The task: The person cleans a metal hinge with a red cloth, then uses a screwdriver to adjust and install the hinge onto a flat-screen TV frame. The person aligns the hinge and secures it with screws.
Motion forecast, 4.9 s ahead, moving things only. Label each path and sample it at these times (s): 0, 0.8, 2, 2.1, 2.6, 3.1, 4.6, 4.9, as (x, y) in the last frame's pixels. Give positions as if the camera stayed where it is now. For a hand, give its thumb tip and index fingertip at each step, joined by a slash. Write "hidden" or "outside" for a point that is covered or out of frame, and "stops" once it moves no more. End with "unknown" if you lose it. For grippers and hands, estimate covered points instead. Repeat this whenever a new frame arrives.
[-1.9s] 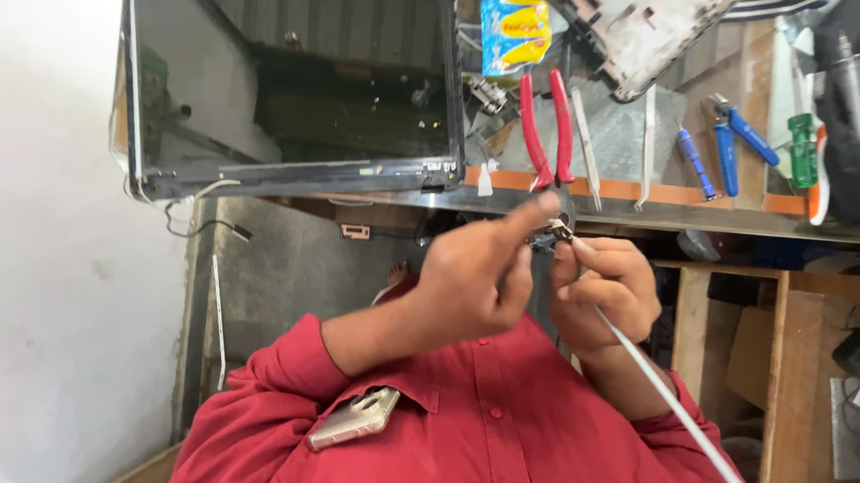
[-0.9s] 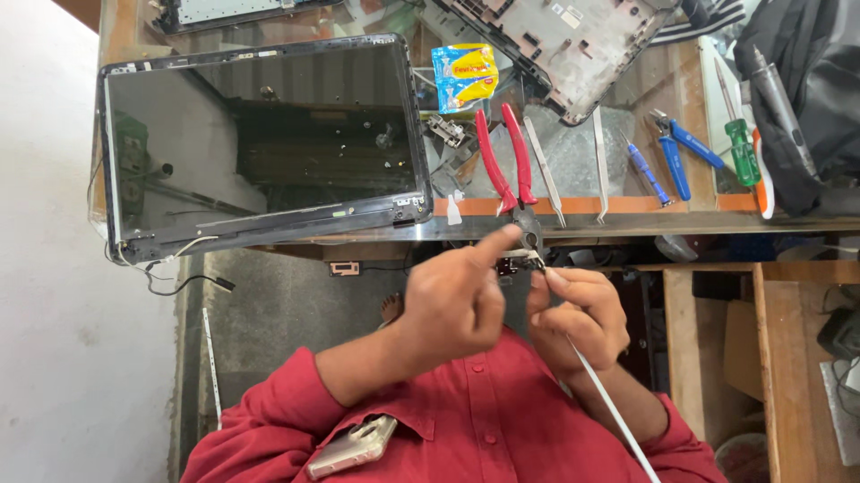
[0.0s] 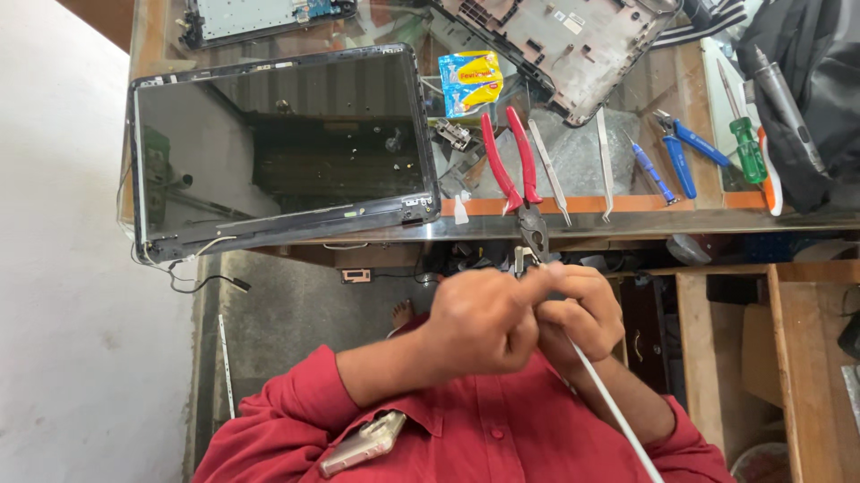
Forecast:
metal hinge with long rail: (528, 260) (524, 255) (533, 241) (536, 244) (533, 245) (536, 249) (458, 231) (445, 221)
black-framed laptop screen: (285, 150) (285, 150) (285, 150) (285, 150) (285, 150) (285, 150) (285, 150) (295, 165)
left hand: (517, 299)/(548, 260) (495, 265)/(507, 209) (505, 262)/(522, 201) (501, 255)/(513, 197) (496, 251)/(509, 203) (508, 271)/(518, 225) (278, 288)/(292, 262) (304, 68)/(306, 60)
right hand: (522, 292)/(541, 305) (535, 267)/(548, 305) (544, 253)/(554, 290) (543, 256)/(556, 294) (548, 258)/(559, 302) (534, 252)/(548, 290) (457, 203)/(471, 158) (450, 192)/(460, 154)

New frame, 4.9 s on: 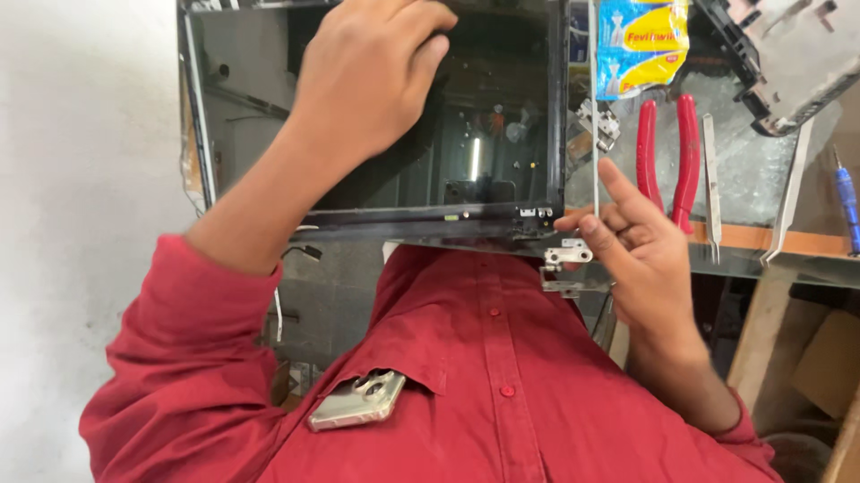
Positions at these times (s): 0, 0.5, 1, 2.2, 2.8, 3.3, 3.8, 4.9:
metal hinge with long rail: (571, 252) (559, 239) (561, 236) (564, 237) (559, 241) (545, 246) (538, 239) (533, 236)
black-framed laptop screen: (390, 145) (380, 129) (377, 135) (370, 127) (371, 128) (368, 127) (369, 125) (369, 115)
left hand: (437, 46)/(440, 32) (487, 14)/(471, 1) outside outside outside/(477, 2) outside/(480, 1) outside/(482, 5) outside
right hand: (587, 223)/(606, 165) (576, 211)/(598, 162) (577, 211)/(592, 164) (578, 209)/(595, 164) (575, 213)/(590, 169) (562, 222)/(576, 179) (564, 202)/(568, 174) (562, 199)/(563, 172)

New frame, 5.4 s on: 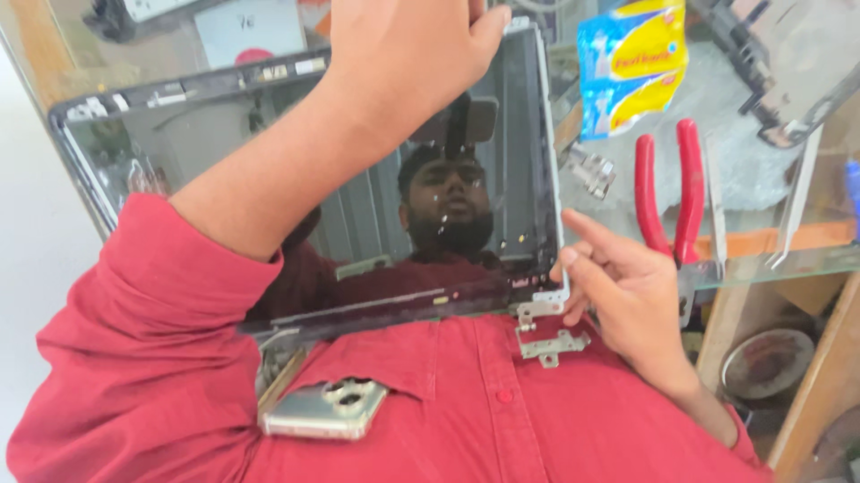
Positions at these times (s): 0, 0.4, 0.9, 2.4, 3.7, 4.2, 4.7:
metal hinge with long rail: (544, 306) (537, 301) (536, 298) (542, 276) (555, 265) (552, 265) (543, 262)
black-framed laptop screen: (343, 190) (342, 189) (341, 184) (342, 190) (372, 216) (364, 212) (360, 209)
left hand: (505, 16)/(469, 24) (510, 19)/(466, 19) (514, 17)/(460, 17) (519, 233)/(495, 200) (485, 260)/(482, 267) (486, 269)/(477, 274) (493, 264)/(484, 265)
right hand: (571, 258)/(568, 216) (564, 263)/(559, 218) (558, 254)/(559, 206) (568, 304)/(580, 271) (583, 280)/(581, 284) (582, 288)/(582, 288) (571, 280)/(573, 282)

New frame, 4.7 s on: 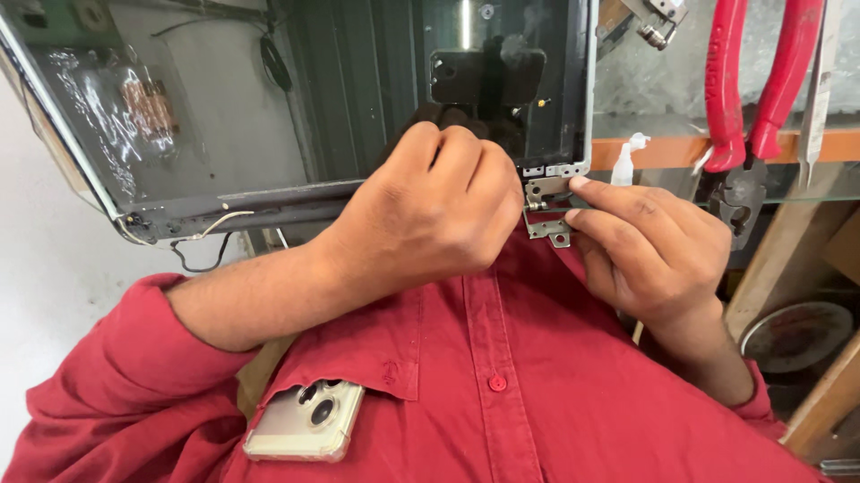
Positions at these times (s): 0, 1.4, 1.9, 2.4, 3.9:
metal hinge with long rail: (548, 186) (543, 170) (552, 167) (555, 167) (564, 172)
left hand: (482, 182)/(470, 181) (487, 183)/(478, 176) (494, 187)/(482, 183) (502, 191)/(486, 184) (501, 203)/(490, 191)
right hand: (581, 212)/(583, 211) (581, 211)/(555, 185) (593, 211)/(567, 189) (589, 217)/(563, 193) (588, 197)/(589, 175)

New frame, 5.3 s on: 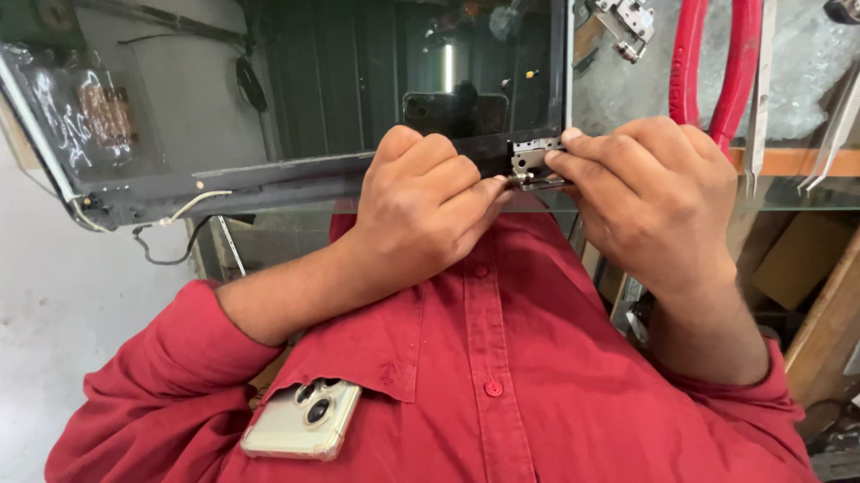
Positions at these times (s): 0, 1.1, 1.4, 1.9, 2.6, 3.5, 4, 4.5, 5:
metal hinge with long rail: (535, 157) (531, 158) (530, 162) (534, 169) (534, 174) (533, 173) (525, 168) stops
black-framed laptop screen: (289, 78) (292, 102) (293, 96) (300, 92) (314, 90) (311, 90) (311, 84) (306, 95) (299, 96)
left hand: (507, 192)/(491, 192) (499, 202)/(486, 201) (483, 198)/(473, 170) (496, 208)/(491, 167) (496, 186)/(507, 163) (491, 181)/(498, 163) (487, 181)/(492, 158) (476, 208)/(484, 180) (483, 203)/(484, 179)
right hand: (569, 152)/(556, 153) (558, 161)/(551, 156) (548, 158)/(550, 166) (560, 192)/(558, 179) (562, 202)/(558, 196) (578, 211)/(559, 203) (540, 187)/(547, 175) (551, 210)/(549, 196) (551, 204)/(543, 199)

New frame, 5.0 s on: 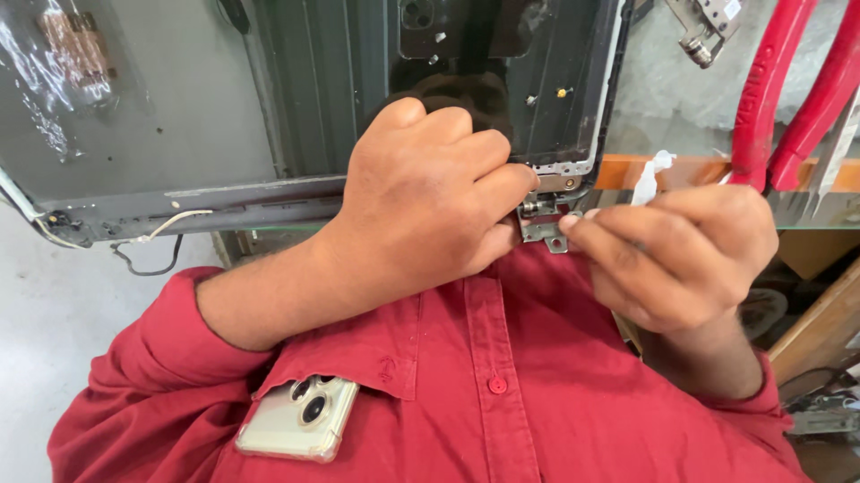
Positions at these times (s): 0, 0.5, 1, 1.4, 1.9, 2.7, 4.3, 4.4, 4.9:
metal hinge with long rail: (556, 182) (555, 174) (552, 168) (551, 167) (549, 171) (552, 171) (538, 175) stops
black-framed laptop screen: (296, 87) (296, 86) (276, 64) (275, 74) (281, 80) (280, 75) (251, 8) stops
left hand: (505, 209)/(508, 189) (503, 203)/(510, 182) (510, 199)/(507, 178) (508, 199)/(504, 176) (509, 202)/(503, 183) (502, 198)/(504, 180) (465, 1)/(430, 15) (457, 1)/(425, 15) outside
right hand: (581, 218)/(573, 216) (584, 213)/(572, 204) (579, 190)/(574, 186) (590, 185)/(567, 180) (580, 180)/(575, 181) (577, 206)/(564, 200) outside outside outside

